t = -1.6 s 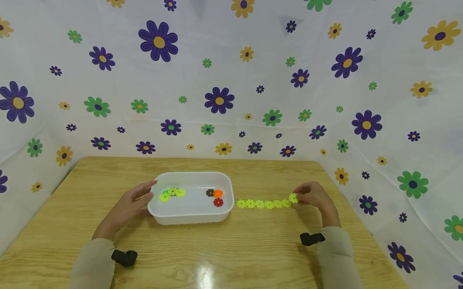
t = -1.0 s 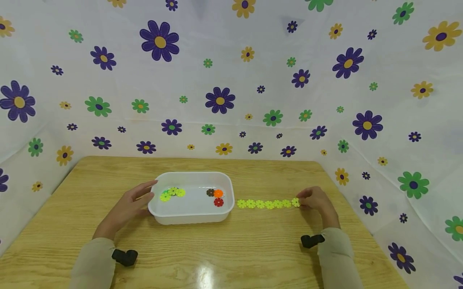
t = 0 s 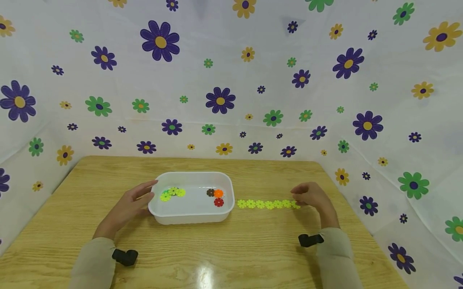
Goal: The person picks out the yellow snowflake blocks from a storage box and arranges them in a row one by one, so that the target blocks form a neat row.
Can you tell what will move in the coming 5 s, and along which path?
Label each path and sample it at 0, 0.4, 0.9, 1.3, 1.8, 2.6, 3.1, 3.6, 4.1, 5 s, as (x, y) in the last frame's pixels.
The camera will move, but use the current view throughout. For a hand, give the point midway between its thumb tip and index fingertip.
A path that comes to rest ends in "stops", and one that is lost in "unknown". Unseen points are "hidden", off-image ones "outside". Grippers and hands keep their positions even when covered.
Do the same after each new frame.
yellow snowflake block: (182, 193) (182, 193) (182, 193) (182, 193) (182, 193) (181, 195) (185, 199) (197, 195) (218, 192) (253, 192)
right hand: (292, 193) (270, 186) (227, 181) (200, 183) (183, 187) (182, 193) (185, 194) (197, 190) (218, 187) (253, 187)

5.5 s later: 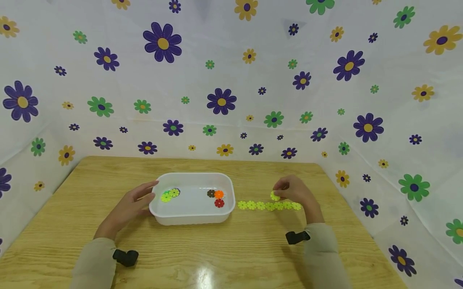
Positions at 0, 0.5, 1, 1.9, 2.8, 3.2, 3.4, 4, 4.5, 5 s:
yellow snowflake block: (275, 196) (290, 198) (300, 200) (305, 204) stops
right hand: (274, 191) (289, 193) (300, 194) (307, 200) (306, 201) (300, 194) (288, 190) (246, 181) (219, 181) (195, 186)

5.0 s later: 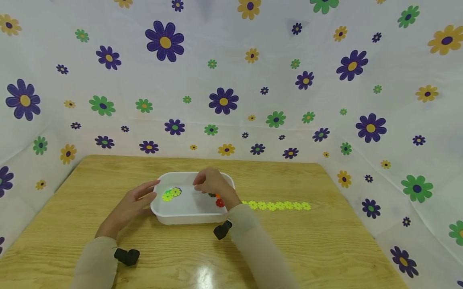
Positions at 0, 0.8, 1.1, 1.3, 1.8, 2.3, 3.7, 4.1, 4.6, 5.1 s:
yellow snowflake block: (176, 192) (176, 192) (175, 193) (175, 194) (178, 200) (191, 195) (251, 192) (272, 193) (291, 196) (306, 198)
right hand: (197, 185) (177, 190) (177, 193) (177, 194) (180, 196) (192, 191) (251, 186) (272, 188) (290, 192) (306, 193)

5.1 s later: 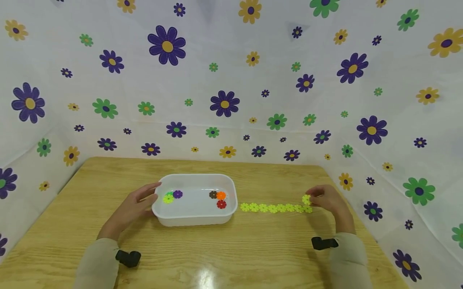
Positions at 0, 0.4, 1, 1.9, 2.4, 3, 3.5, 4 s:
yellow snowflake block: (307, 200) (313, 203) (316, 206) stops
right hand: (308, 196) (315, 197) (318, 202) (318, 204) (318, 203) (298, 189) (257, 181) (223, 185)

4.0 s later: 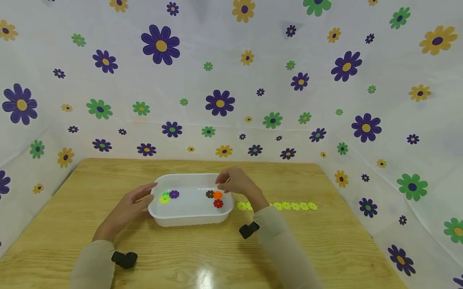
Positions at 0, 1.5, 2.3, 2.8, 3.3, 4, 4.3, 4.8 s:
yellow snowflake block: (164, 199) (163, 199) (164, 203) (179, 197) (224, 188) (283, 190) (299, 196) (315, 202)
right hand: (219, 184) (168, 195) (168, 201) (180, 192) (224, 183) (282, 185) (298, 191) (316, 197)

